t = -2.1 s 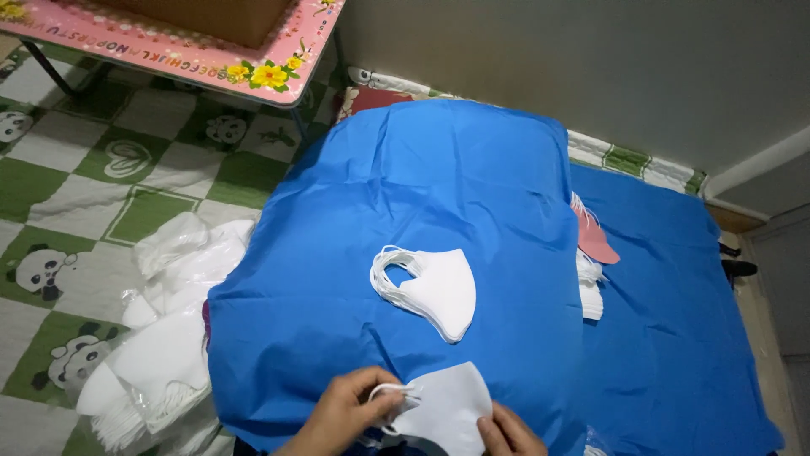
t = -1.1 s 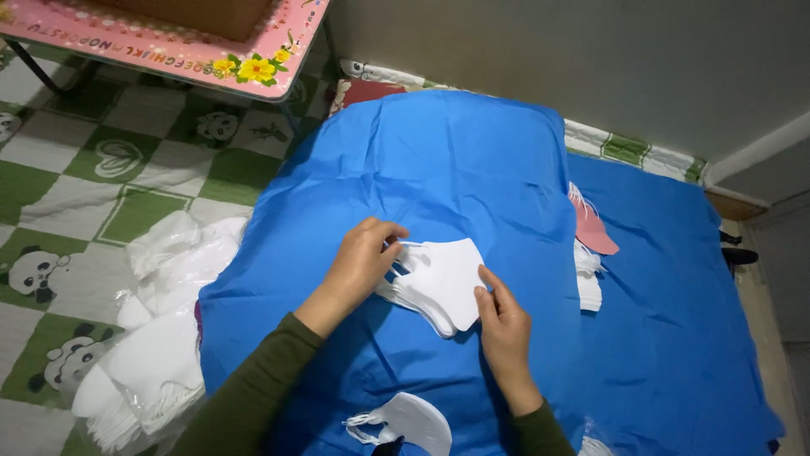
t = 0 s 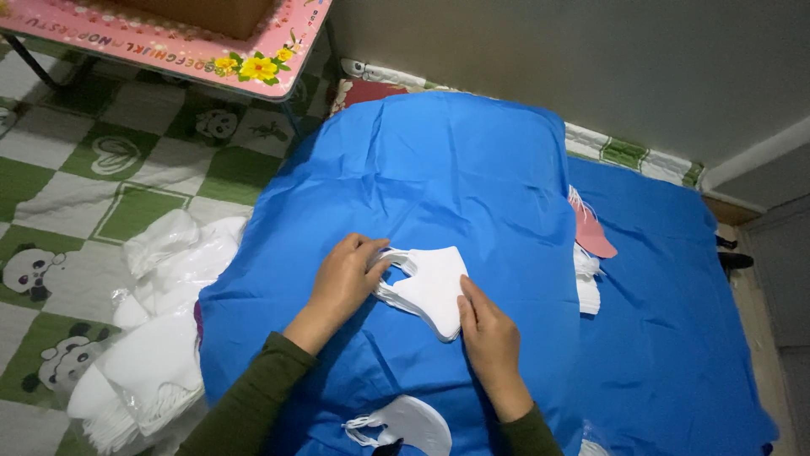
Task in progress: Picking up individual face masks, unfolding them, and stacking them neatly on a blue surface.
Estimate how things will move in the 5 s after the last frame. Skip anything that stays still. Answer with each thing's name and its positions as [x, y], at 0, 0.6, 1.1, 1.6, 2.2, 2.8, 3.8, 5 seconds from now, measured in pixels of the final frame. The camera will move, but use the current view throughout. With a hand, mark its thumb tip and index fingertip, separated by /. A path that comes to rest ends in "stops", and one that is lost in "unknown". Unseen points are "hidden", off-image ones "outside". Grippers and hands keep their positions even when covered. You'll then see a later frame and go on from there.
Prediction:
white face mask: [418, 423] [418, 420] [414, 419] [414, 436] [461, 377] [456, 283] [440, 283] [440, 283]
left hand: [386, 265]/[385, 242] [399, 415]/[413, 393] [398, 420]/[400, 414] [409, 428]/[406, 424] [393, 363]/[397, 362] [404, 252]/[410, 233] [384, 259]/[394, 243] [406, 398]/[410, 384]
right hand: [461, 302]/[466, 280] [437, 421]/[435, 404] [427, 430]/[433, 424] [433, 443]/[425, 430] [496, 396]/[502, 377] [490, 297]/[497, 269] [470, 290]/[470, 267] [468, 397]/[466, 371]

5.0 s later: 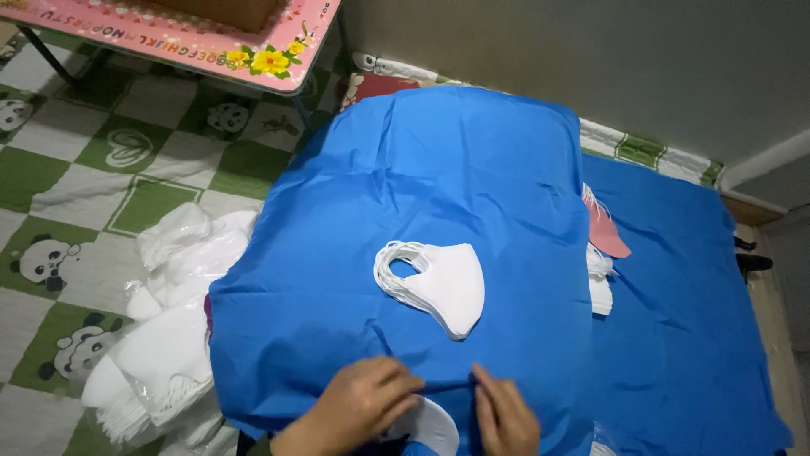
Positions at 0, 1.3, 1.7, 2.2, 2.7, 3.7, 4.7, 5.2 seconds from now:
white face mask: [433, 424] [427, 429] [441, 430] [478, 359] [465, 280] [448, 280] [461, 285] [461, 285]
left hand: [416, 399]/[420, 385] [415, 436]/[411, 433] [446, 412]/[447, 403] [419, 327]/[429, 310] [415, 242]/[426, 231] [395, 258]/[406, 245] [411, 415]/[421, 397] [408, 418]/[408, 415]
right hand: [477, 398]/[476, 372] [444, 438]/[443, 418] [460, 438]/[458, 431] [511, 376]/[525, 343] [496, 284]/[497, 263] [476, 287]/[474, 269] [441, 425]/[435, 403] [435, 430]/[431, 413]

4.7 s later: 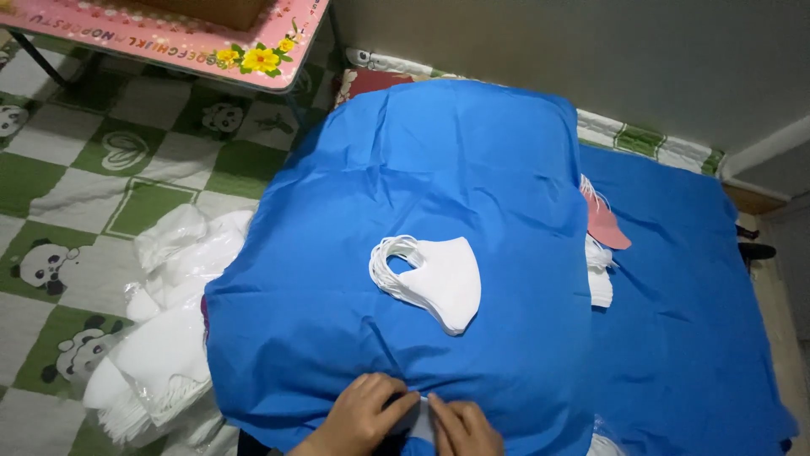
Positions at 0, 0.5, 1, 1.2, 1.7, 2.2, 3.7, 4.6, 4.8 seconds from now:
white face mask: [423, 421] [419, 420] [421, 423] [425, 430] [425, 418] [461, 341] [441, 279] [450, 281] [450, 281]
left hand: [406, 412]/[416, 394] [404, 414]/[403, 411] [413, 424]/[408, 422] [419, 439]/[413, 434] [415, 404]/[415, 397] [394, 329]/[403, 304] [384, 263]/[398, 241] [411, 406]/[417, 395] [412, 412]/[416, 403]
right hand: [439, 421]/[431, 399] [433, 426]/[429, 409] [434, 426]/[431, 417] [437, 431]/[435, 424] [448, 429]/[446, 410] [494, 363]/[512, 325] [469, 295]/[466, 272] [444, 414]/[438, 396] [436, 424]/[433, 406]

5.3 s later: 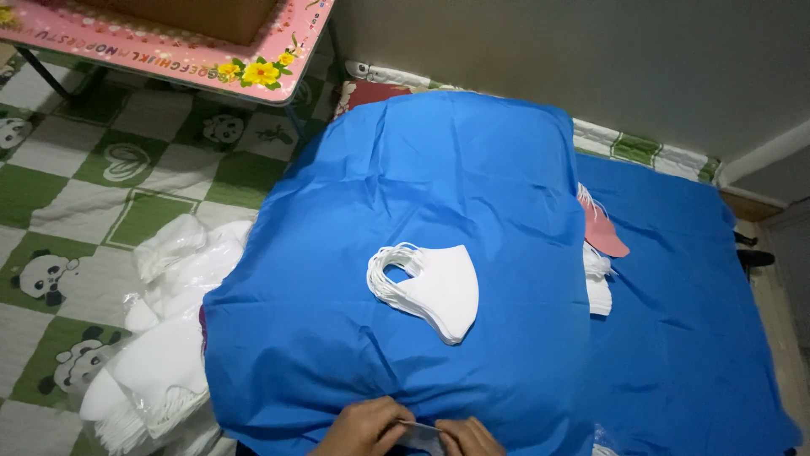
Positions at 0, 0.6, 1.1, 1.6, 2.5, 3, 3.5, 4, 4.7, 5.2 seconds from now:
white face mask: [421, 436] [448, 397] [447, 288] [438, 288] [449, 278] stops
loose bunch of white masks: [597, 281] [597, 281] [597, 281] [597, 281] [597, 281] [585, 278] [584, 272] [578, 268] [645, 319] [439, 383]
left hand: [403, 430]/[408, 425] [392, 364]/[399, 357] [397, 244]/[405, 232] [393, 265]/[405, 248] [390, 263]/[385, 237] [374, 285]/[372, 258] [365, 303]/[360, 278] [364, 307]/[359, 279] [358, 284]/[347, 254] [389, 267]/[376, 234]
right hand: [442, 434]/[441, 425] [483, 402]/[490, 374] [481, 292]/[483, 269] [473, 285]/[471, 265] [612, 306]/[629, 331] [602, 277]/[592, 302] [608, 277]/[584, 288] [572, 280]/[567, 283] [666, 365]/[655, 353] [453, 407]/[460, 381]

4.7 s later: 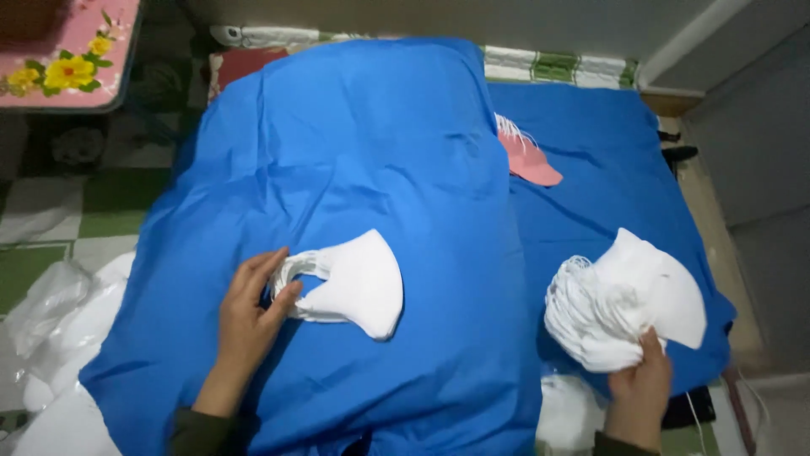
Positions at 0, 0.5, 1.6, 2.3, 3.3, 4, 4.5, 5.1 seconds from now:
white face mask: hidden hidden [421, 369] [424, 381] [443, 300] [416, 260] [420, 252] hidden
neat stack of white masks: [353, 285] [353, 285] [353, 285] [353, 285] [353, 285] [353, 285] [353, 285] [400, 265]
loose bunch of white masks: [625, 301] [393, 397] [408, 409] [393, 406] stops
left hand: [301, 287]/[287, 252] [337, 263]/[320, 226] [392, 369]/[396, 352] [405, 385]/[398, 376] [353, 274]/[367, 250] [359, 224]/[369, 207] [411, 283]/[424, 272] [404, 293]/[428, 262]
right hand: [648, 334]/[637, 321] [425, 400]/[433, 368] [452, 387]/[459, 358] [467, 401]/[464, 395] [481, 311]/[497, 268] [451, 263]/[449, 239] [444, 263]/[438, 241] [438, 262]/[461, 239]

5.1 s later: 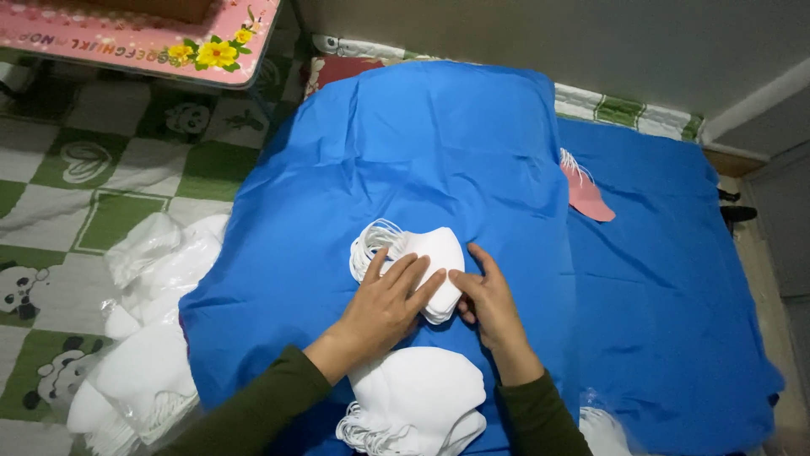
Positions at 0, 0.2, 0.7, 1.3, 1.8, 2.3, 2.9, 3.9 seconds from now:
neat stack of white masks: [421, 269] [421, 274] [428, 278] [423, 279] [420, 281] [417, 285] [421, 285] [413, 297]
left hand: [420, 299]/[444, 269] [425, 279]/[435, 269] [428, 289]/[441, 242] [438, 303]/[431, 248] [442, 308]/[432, 247] [433, 290]/[437, 262] [445, 296]/[437, 268] [392, 290]/[385, 281]
right hand: [452, 271]/[472, 250] [458, 273]/[466, 256] [451, 306]/[470, 251] [440, 312]/[481, 249] [442, 307]/[483, 249] [433, 309]/[461, 251] [450, 314]/[457, 260] [458, 301]/[480, 266]

